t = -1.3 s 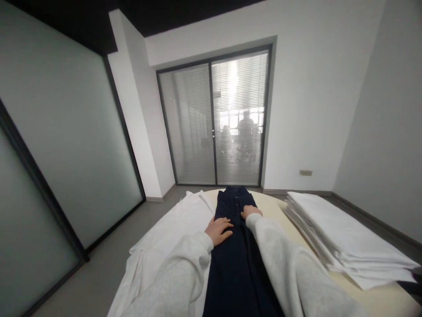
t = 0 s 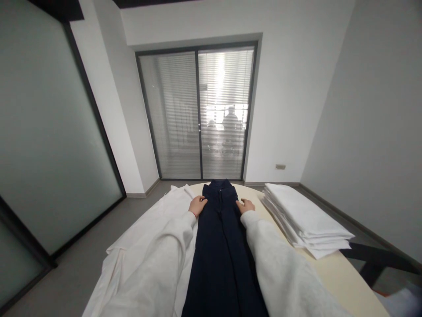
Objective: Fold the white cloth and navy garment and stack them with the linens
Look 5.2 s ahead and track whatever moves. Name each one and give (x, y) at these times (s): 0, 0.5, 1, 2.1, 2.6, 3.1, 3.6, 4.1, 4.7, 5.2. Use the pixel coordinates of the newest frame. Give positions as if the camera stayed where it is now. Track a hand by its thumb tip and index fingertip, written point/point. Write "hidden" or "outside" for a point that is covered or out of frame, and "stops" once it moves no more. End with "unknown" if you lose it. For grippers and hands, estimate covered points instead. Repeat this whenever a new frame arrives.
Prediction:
navy garment: (221, 240) (220, 232) (222, 235) (225, 270) (225, 259) (227, 252) (230, 251) (233, 254) (232, 259) (228, 243)
left hand: (207, 201)/(206, 199) (212, 199)/(212, 200) (208, 198)/(209, 193) (197, 223)/(200, 224) (208, 213)/(204, 215) (209, 208)/(205, 202) (206, 204)/(200, 199) (210, 221)/(215, 217) (210, 216)/(209, 228) (213, 203)/(211, 198)
right hand: (236, 202)/(240, 200) (232, 197)/(232, 200) (235, 196)/(233, 190) (250, 234)/(246, 237) (236, 210)/(241, 215) unknown

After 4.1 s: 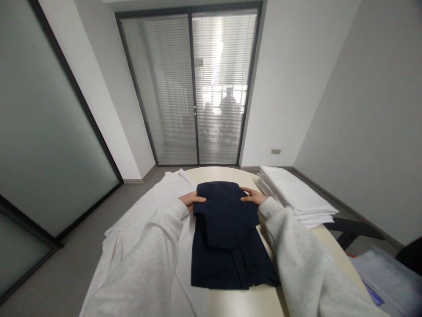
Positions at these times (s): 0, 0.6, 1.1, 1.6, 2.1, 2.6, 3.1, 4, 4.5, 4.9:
navy garment: (228, 231) (227, 235) (224, 221) (223, 215) (223, 215) (224, 220) (226, 222) stops
left hand: (206, 203)/(211, 199) (206, 198)/(205, 209) (210, 186)/(208, 181) (205, 188)/(199, 183) (205, 211)/(204, 192) (200, 212)/(204, 198) (200, 225)/(204, 225) (197, 232)/(196, 241) (216, 217)/(216, 204) (210, 206)/(207, 195)
right hand: (240, 201)/(237, 190) (240, 198)/(240, 198) (231, 186)/(231, 183) (237, 190)/(239, 185) (244, 209)/(241, 200) (250, 217)/(238, 198) (256, 232)/(249, 230) (228, 229)/(223, 212) (223, 246)/(216, 225) (229, 218)/(226, 203)

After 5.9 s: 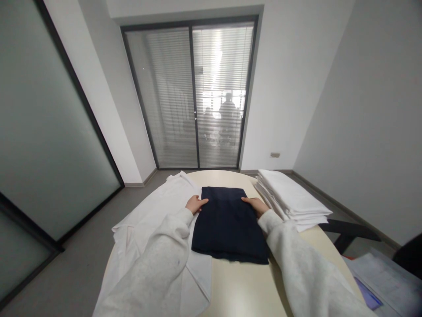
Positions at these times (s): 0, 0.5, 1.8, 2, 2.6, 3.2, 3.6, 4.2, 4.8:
navy garment: (227, 223) (225, 214) (224, 215) (223, 216) (223, 219) (222, 221) (222, 219) (221, 219) (221, 204)
left hand: (209, 200)/(204, 200) (207, 198)/(206, 194) (194, 203)/(195, 204) (195, 203)/(196, 205) (198, 195)/(203, 196) (213, 225)/(218, 207) (223, 221)/(222, 204) (210, 207)/(202, 199) (204, 190)/(203, 185)

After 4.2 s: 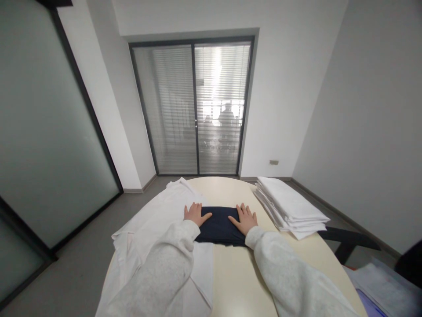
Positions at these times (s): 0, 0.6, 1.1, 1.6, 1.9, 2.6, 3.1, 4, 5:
navy garment: (222, 225) (222, 210) (223, 203) (282, 177) (282, 181) (284, 190) stops
white shirt-like cloth: (153, 225) (153, 225) (153, 225) (153, 225) (153, 225) (153, 225) (153, 225) (169, 236) (208, 233)
left hand: (211, 213)/(203, 205) (205, 197)/(205, 191) (199, 196)/(197, 191) (199, 200)/(196, 195) (201, 203)/(197, 196) (201, 204)/(197, 196) (202, 205)/(199, 198) (203, 213)/(195, 204) (244, 230)/(241, 221)
right hand: (230, 217)/(239, 206) (237, 212)/(235, 207) (243, 200)/(242, 192) (292, 188)/(300, 183) unknown

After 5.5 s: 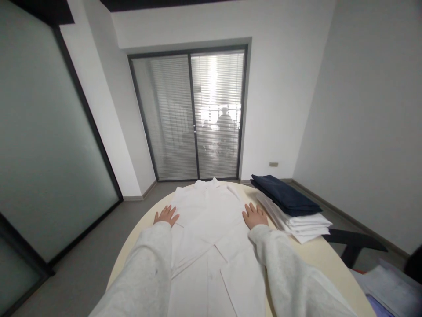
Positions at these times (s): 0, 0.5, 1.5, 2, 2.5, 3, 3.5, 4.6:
white shirt-like cloth: (212, 238) (207, 234) (205, 230) (211, 240) (213, 242) (212, 235) (208, 236) (214, 232)
left hand: (177, 214)/(175, 208) (173, 212)/(170, 206) (177, 214)/(179, 207) (177, 215)/(179, 208) (176, 214)/(176, 208) (167, 230)/(161, 224) (170, 216)/(166, 218) (174, 212)/(172, 210)
right hand: (244, 212)/(247, 205) (232, 201)/(233, 194) (229, 193)/(230, 189) (233, 250)/(228, 242) (245, 225)/(258, 226) (189, 241)/(188, 225) (194, 243)/(189, 230) unknown

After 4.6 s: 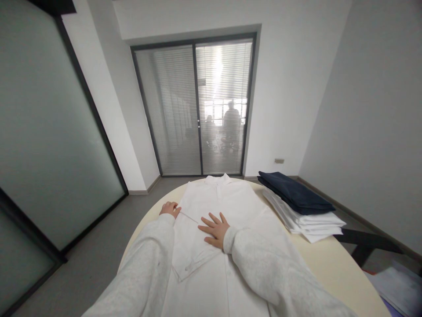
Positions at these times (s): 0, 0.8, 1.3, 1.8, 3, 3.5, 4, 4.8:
white shirt-like cloth: (220, 229) (219, 230) (225, 229) (233, 226) (224, 247) (225, 252) (226, 255) (230, 247)
left hand: (179, 208)/(177, 206) (180, 209)/(179, 201) (203, 201)/(206, 196) (221, 207)/(221, 204) (191, 262)/(189, 268) (179, 248)/(175, 265) (192, 268)/(200, 285) (215, 266)/(226, 268)

